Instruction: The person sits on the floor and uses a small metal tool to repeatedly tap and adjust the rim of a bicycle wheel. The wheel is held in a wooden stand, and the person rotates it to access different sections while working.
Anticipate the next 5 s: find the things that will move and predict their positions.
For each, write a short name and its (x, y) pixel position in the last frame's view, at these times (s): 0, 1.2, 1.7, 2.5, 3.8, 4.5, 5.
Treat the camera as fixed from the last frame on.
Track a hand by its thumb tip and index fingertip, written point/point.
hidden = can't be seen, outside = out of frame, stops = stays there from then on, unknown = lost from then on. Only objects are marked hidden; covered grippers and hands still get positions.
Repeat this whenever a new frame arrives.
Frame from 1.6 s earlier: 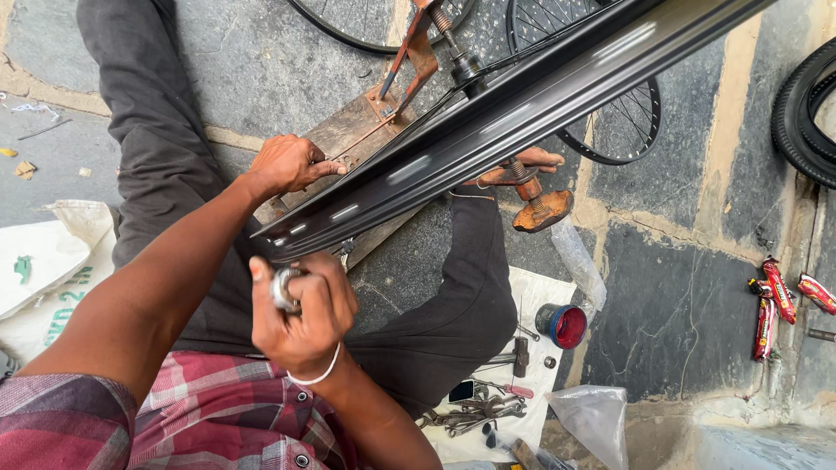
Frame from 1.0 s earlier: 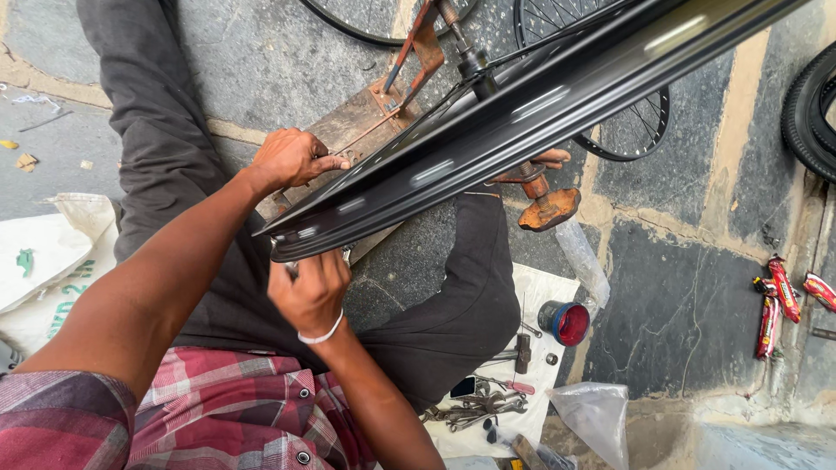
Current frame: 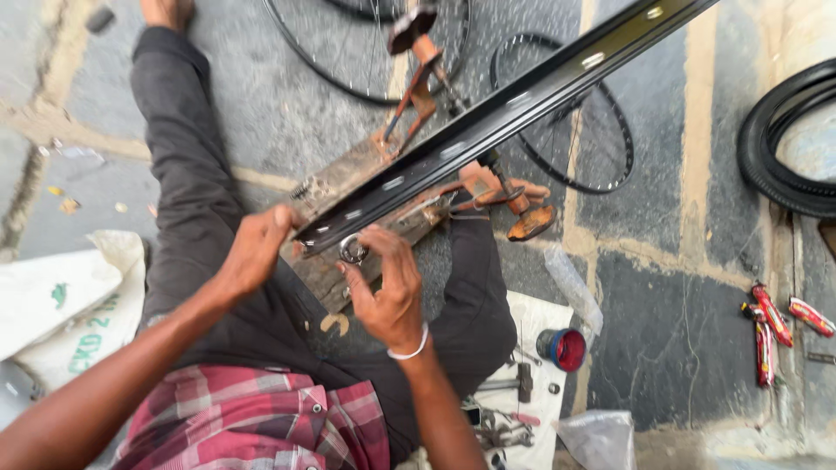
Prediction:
black bicycle wheel: (490, 124) (510, 117) (531, 116) (488, 125) (480, 120) (445, 121) (446, 122)
small round metal spoke wrench: (353, 249) (420, 196) hidden hidden hidden hidden hidden
left hand: (290, 215)/(302, 231) (391, 180)/(392, 161) (431, 159)/(426, 139) (358, 169)/(379, 194) (230, 179)/(248, 194) (225, 237)/(208, 240) (227, 238)/(211, 241)
right hand: (349, 262)/(362, 242) (402, 170)/(418, 175) (446, 184)/(440, 154) (370, 225)/(374, 195) (379, 248)/(380, 264) (351, 218)/(368, 249) (353, 216)/(367, 249)

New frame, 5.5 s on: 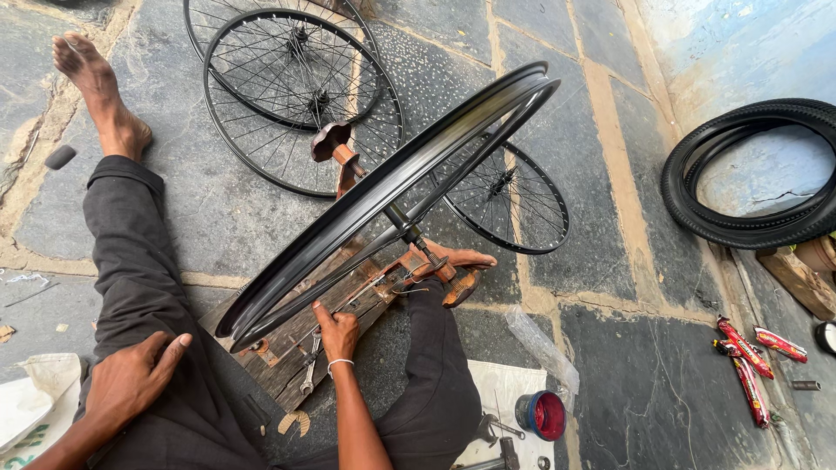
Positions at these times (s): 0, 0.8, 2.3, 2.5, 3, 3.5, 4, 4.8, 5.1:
black bicycle wheel: (391, 205) (392, 200) (385, 205) (387, 201) (391, 203) (373, 210) (375, 212) (378, 204) (402, 208)
left hand: (185, 342)/(171, 350) (187, 342)/(172, 353) (258, 359)/(238, 318) (260, 353)/(249, 323) (260, 352)/(252, 333) (254, 311)/(232, 281) (304, 283)/(286, 253) (247, 350)/(229, 305) (281, 337)/(270, 283)
right hand: (316, 303)/(332, 334) (317, 303)/(332, 334) (314, 305)/(332, 335) (316, 305)/(333, 335) (315, 308)/(334, 336) (321, 302)/(334, 329) (318, 301)/(335, 331) (311, 322)/(322, 320) (300, 308)/(302, 291)

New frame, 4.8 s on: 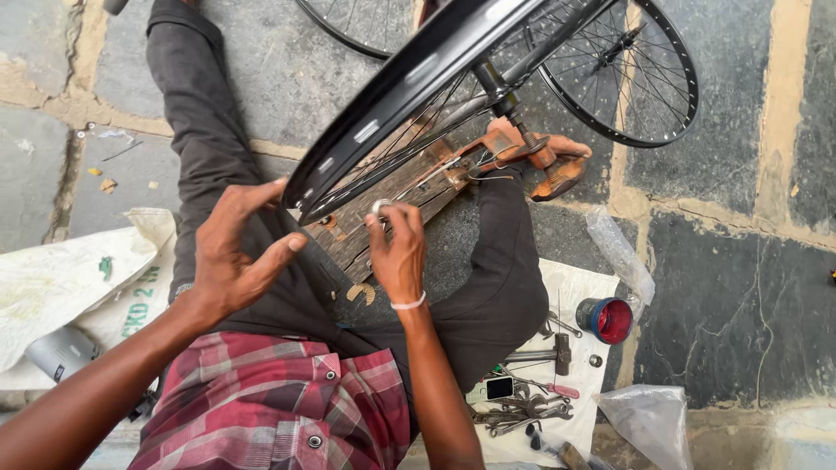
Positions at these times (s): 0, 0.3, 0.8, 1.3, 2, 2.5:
black bicycle wheel: (451, 78) (485, 80) (518, 45) (504, 44) (534, 57) (442, 80)
small round metal spoke wrench: (381, 210) hidden hidden hidden (540, 132) (521, 278)
left hand: (301, 238)/(281, 190) (335, 228)/(323, 167) (399, 172)/(389, 102) (404, 161)/(396, 88) (482, 85)/(491, 16) (118, 203)/(153, 210)
right hand: (367, 216)/(377, 216) (356, 199)/(358, 179) (398, 150)/(421, 114) (403, 138)/(423, 109) (532, 160)/(528, 152) (512, 277)/(513, 276)

